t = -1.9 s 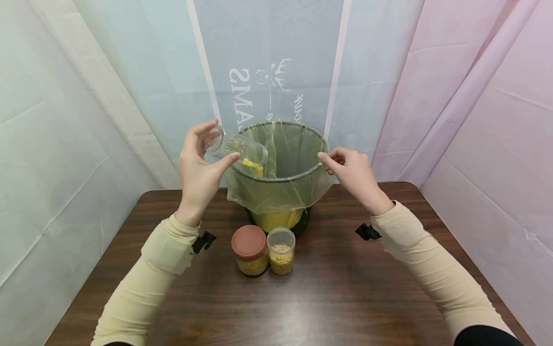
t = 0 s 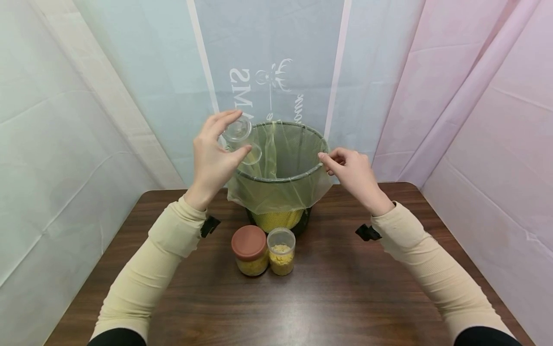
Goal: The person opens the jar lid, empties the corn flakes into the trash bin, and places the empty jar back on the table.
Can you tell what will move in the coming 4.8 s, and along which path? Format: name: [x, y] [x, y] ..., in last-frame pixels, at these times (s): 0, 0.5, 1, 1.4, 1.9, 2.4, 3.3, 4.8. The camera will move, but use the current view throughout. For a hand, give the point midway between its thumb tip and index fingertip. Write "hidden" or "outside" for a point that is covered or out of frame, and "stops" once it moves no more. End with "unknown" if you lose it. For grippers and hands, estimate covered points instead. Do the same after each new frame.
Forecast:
left hand: [248, 127] [237, 121] [236, 127] [230, 123] [228, 121] [228, 125] [228, 125] [231, 147]

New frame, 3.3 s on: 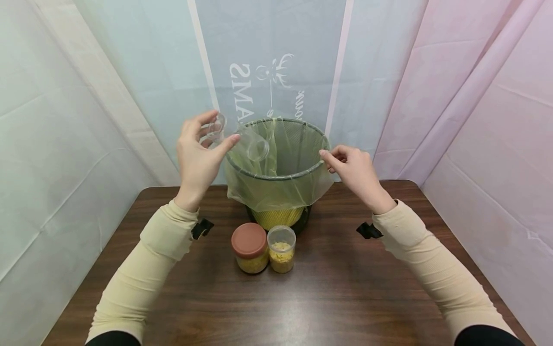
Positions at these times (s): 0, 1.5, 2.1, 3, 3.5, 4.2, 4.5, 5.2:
tall narrow clear plastic jar: [237, 138] [242, 147] [241, 143] [218, 144] [208, 144] [201, 148] [196, 154] [197, 167]
left hand: [229, 121] [231, 143] [230, 155] [220, 153] [212, 155] [210, 161] [207, 165] [208, 178]
right hand: [328, 159] [333, 154] [341, 154] [349, 160] [352, 166] [354, 175] [351, 179] [351, 189]

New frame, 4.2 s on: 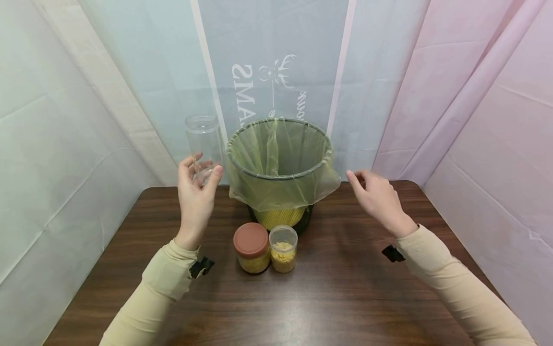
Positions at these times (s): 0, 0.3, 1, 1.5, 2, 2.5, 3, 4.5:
tall narrow clear plastic jar: [204, 148] [199, 154] [200, 166] [202, 174] [203, 179] [202, 183] [205, 185] [208, 185]
left hand: [213, 161] [210, 164] [210, 177] [210, 184] [210, 189] stops
right hand: [355, 174] [353, 179] [353, 189] [349, 201] [349, 209] [352, 214] [356, 218] [368, 221]

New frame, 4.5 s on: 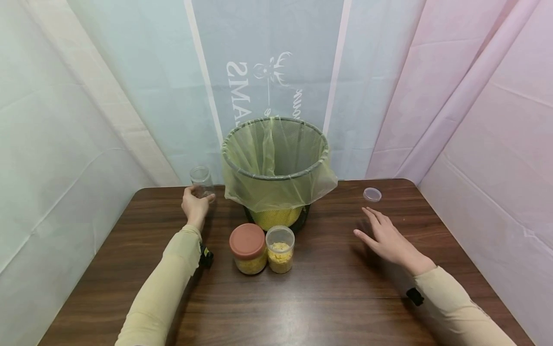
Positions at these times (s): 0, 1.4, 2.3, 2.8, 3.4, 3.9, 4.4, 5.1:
left hand: [207, 191] [200, 195] [198, 195] [194, 192] [188, 187] [196, 192] [209, 201] [220, 209]

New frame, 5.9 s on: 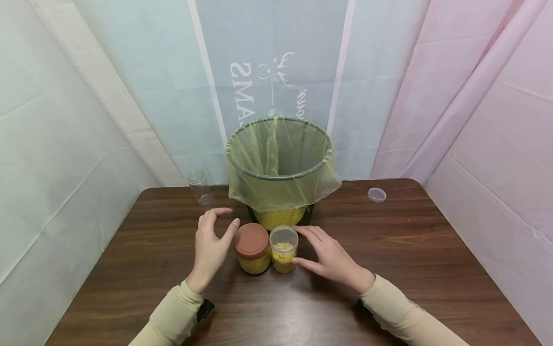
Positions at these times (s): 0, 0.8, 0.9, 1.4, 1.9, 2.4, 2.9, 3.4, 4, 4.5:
wider clear plastic jar of corn flakes: [283, 251] [283, 251] [283, 251] [285, 252] [288, 252] [293, 246] [303, 239] [311, 232] stops
translucent screw lid of the wider jar: [283, 237] [283, 239] [283, 239] [286, 241] [291, 243] [302, 237] [319, 227] [330, 218] [331, 213] [329, 213]
left hand: [238, 217] [241, 219] [242, 219] [247, 218] [251, 216] [258, 218] [277, 218] [297, 225] [312, 236] [310, 235]
right hand: [297, 246] [290, 244] [290, 244] [292, 248] [297, 248] [308, 241] [325, 232] [336, 222] [333, 218] [330, 218]

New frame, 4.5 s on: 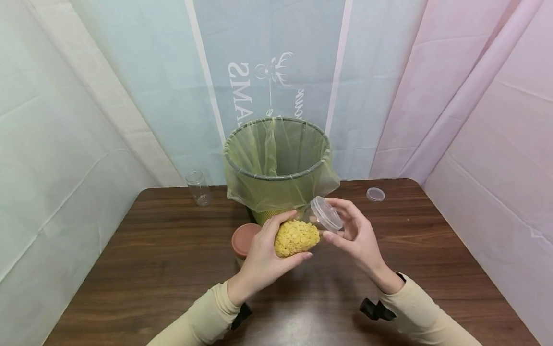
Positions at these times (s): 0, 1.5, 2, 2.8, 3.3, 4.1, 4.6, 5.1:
translucent screw lid of the wider jar: [327, 213] [325, 216] [326, 218] [329, 224] [330, 229] [330, 220] [324, 215] [323, 216]
left hand: [308, 235] [310, 236] [311, 238] [314, 243] [314, 246] [310, 239] [306, 232] [306, 234]
right hand: [328, 218] [324, 206] [326, 207] [330, 212] [330, 218] [340, 196] [328, 204] [326, 207]

